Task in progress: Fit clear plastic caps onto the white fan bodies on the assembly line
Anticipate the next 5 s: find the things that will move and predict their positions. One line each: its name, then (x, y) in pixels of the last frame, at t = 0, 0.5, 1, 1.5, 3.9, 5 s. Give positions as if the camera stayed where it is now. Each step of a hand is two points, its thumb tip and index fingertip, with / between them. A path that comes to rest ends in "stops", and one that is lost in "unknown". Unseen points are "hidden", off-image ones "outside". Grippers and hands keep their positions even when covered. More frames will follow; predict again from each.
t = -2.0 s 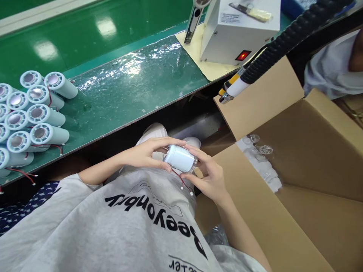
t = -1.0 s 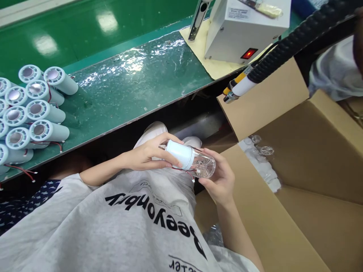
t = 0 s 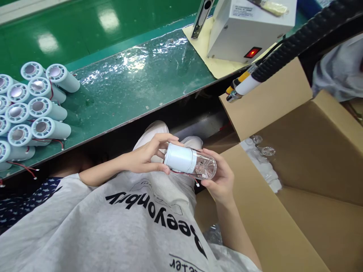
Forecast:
white fan body: (181, 159) (186, 159) (182, 162) (183, 160) (139, 15) (139, 15)
clear plastic cap: (205, 166) (172, 157) (170, 158) hidden hidden hidden
white fan body: (63, 78) (63, 78) (63, 78) (63, 78) (109, 104) (169, 144)
left hand: (168, 176)/(179, 141) (172, 174)/(192, 144) (170, 172)/(189, 142) (173, 174)/(192, 140) (115, 98)/(121, 100) (172, 157)/(181, 133)
right hand: (200, 183)/(204, 150) (190, 175)/(189, 151) (181, 174)/(182, 157) (192, 174)/(192, 149) unknown

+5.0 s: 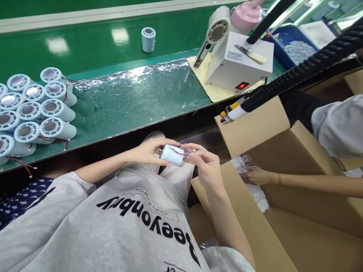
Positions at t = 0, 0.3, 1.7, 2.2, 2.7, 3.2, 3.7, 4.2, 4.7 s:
white fan body: (172, 155) (172, 156) (195, 161) (179, 154) (184, 150) (180, 154) (179, 156) (182, 163) (184, 166)
clear plastic cap: hidden hidden hidden hidden (280, 172) (191, 161) (192, 162) (193, 168) (194, 168)
left hand: (171, 166)/(181, 146) (170, 166)/(181, 144) (190, 151)/(185, 155) (176, 145)/(170, 150) (180, 142)/(178, 147) (181, 165)/(182, 151) (177, 168)/(185, 147) (174, 177)/(191, 152) (174, 179)/(192, 154)
right hand: (185, 155)/(185, 162) (177, 168)/(178, 156) outside (226, 151)/(228, 148) (301, 166)/(266, 170) (180, 161)/(181, 163) (184, 163)/(184, 158) (182, 175)/(187, 158) (189, 173)/(187, 158)

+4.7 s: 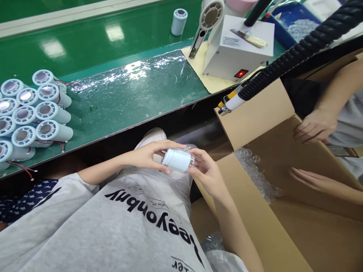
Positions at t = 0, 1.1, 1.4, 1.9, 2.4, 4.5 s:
white fan body: (178, 160) (201, 126) (205, 119) (205, 121) (204, 121) (205, 162)
left hand: (172, 175)/(189, 148) (210, 123)/(209, 116) (216, 116)/(214, 112) (214, 126)/(213, 111) (208, 122)/(207, 111) (210, 164)/(199, 152)
right hand: (186, 168)/(185, 153) (212, 127)/(201, 130) (215, 122)/(204, 121) (216, 120)/(208, 121) (213, 123)/(208, 122) (251, 199)/(254, 178)

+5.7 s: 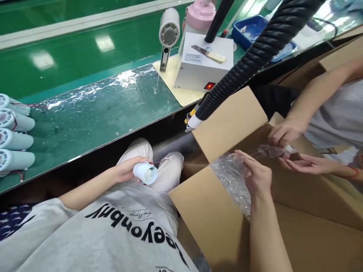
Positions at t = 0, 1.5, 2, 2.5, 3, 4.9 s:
white fan body: (145, 173) (148, 170) (148, 177) (149, 178) (150, 180) hidden
left hand: (149, 162)/(152, 165) (136, 188)/(149, 163) (131, 198)/(148, 171) (131, 201)/(149, 173) (130, 202)/(148, 175) unknown

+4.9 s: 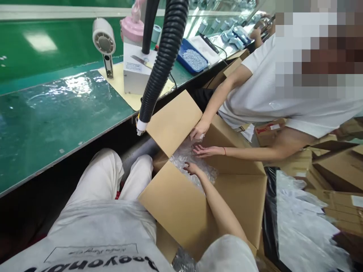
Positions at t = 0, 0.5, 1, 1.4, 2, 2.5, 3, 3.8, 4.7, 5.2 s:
white fan body: hidden hidden hidden hidden (63, 201) (88, 197) (85, 203) (89, 206) (92, 208) (93, 204)
clear plastic cap: hidden hidden hidden hidden (107, 174) (105, 191) (105, 201) (105, 202) (113, 201) (110, 206)

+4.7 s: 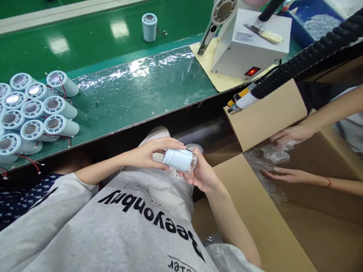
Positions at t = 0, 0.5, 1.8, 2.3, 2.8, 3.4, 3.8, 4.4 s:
white fan body: (179, 159) (179, 157) (104, 20) (105, 30) stops
white fan body: (62, 83) (62, 83) hidden (59, 88) (107, 94) (164, 144) (169, 148) (171, 151)
clear plastic cap: hidden hidden hidden hidden (220, 149) (184, 150) (182, 148) (187, 156)
left hand: (170, 174)/(188, 152) (175, 170)/(187, 142) (106, 43)/(96, 33) (81, 87)/(58, 90) (108, 93)/(116, 90) (172, 148)/(173, 141) (170, 161)/(178, 141) (168, 166)/(184, 139)
right hand: (190, 142)/(176, 162) (180, 169)/(181, 154) unknown

